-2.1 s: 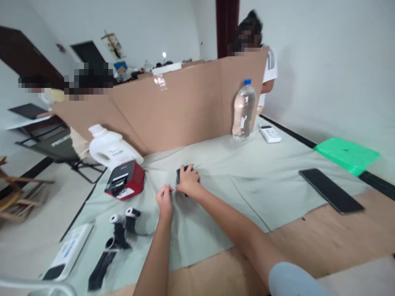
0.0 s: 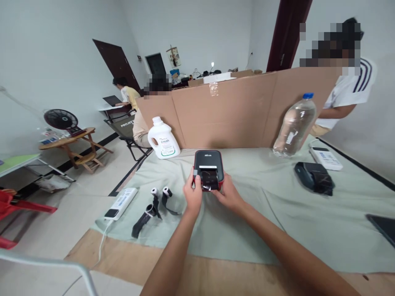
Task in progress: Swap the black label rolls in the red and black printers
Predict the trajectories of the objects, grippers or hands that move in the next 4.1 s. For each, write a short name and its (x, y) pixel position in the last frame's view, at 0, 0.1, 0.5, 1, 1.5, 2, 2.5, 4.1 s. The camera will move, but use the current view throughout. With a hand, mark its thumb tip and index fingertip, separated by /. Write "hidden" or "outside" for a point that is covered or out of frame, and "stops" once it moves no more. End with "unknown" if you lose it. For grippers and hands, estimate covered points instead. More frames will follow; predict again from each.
red and black label printer: (209, 169) (217, 173) (220, 178) (220, 178) (220, 178) (219, 178) (219, 178) (213, 176)
left hand: (196, 175)/(194, 167) (204, 180)/(202, 171) (207, 184)/(206, 175) (208, 186)/(206, 176) (205, 186)/(206, 177) (207, 186)/(211, 183) (205, 185)/(210, 184) (205, 185)/(208, 181)

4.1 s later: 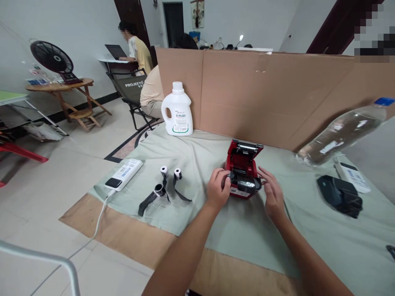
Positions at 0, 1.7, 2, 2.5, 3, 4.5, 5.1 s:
black label roll with white core: (164, 173) (164, 173) (166, 163) (252, 165) (239, 170) hidden hidden
black label roll with white core: (250, 183) (181, 155) stops
left hand: (227, 178)/(231, 174) (231, 178)/(232, 173) (229, 178)/(230, 173) (237, 188)/(236, 174) (236, 189)/(242, 181) (240, 192)/(249, 188) (239, 187)/(234, 167)
right hand: (263, 181)/(256, 171) (157, 169)/(162, 164) (168, 166)/(165, 161) (257, 166)/(255, 163) (247, 168)/(242, 163) (255, 170)/(253, 155) (254, 172)/(249, 157)

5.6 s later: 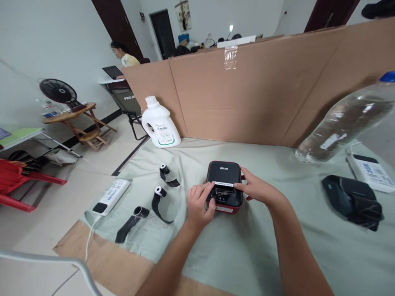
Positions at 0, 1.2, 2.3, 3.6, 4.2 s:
black label roll with white core: (164, 170) (164, 170) (163, 170) (131, 198) (135, 196)
left hand: (212, 196)/(214, 182) (207, 196)/(213, 182) (164, 167)/(162, 163) (132, 202)/(132, 192) (135, 201)/(133, 189)

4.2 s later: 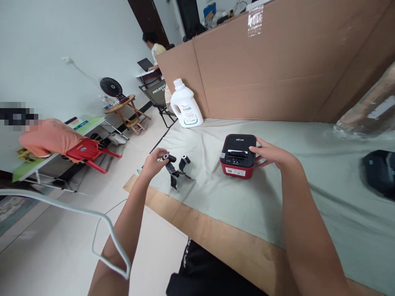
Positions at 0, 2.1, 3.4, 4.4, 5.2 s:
red and black label printer: (238, 155) (186, 133) stops
small black label printer: (379, 172) (379, 172) (244, 155) (245, 160) (246, 161)
black label roll with white core: (169, 159) (176, 162) stops
left hand: (169, 160)/(167, 153) (172, 130)/(169, 124) (271, 225)/(288, 214) (236, 163)/(238, 157) (231, 157)/(237, 152)
right hand: (247, 149)/(247, 140) (206, 144)/(212, 133) (236, 153)/(255, 143) (257, 158)/(255, 152) (260, 159)/(257, 158)

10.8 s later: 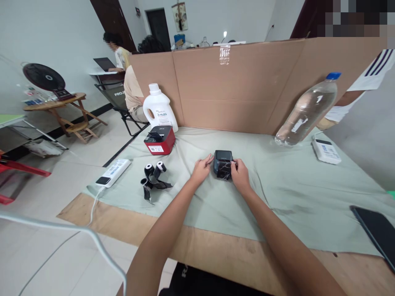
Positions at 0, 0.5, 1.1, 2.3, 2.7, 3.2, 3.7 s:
left hand: (208, 165)/(213, 153) (208, 169)/(216, 157) (207, 168)/(214, 159) (210, 165)/(214, 153) (212, 158)/(215, 147) (217, 155)/(218, 149) (209, 165)/(209, 157)
right hand: (232, 162)/(231, 162) (232, 162)/(230, 163) (232, 162)/(231, 163) (232, 162)/(230, 163) (232, 162)/(230, 164) (232, 163)/(231, 163) (222, 157)/(225, 155)

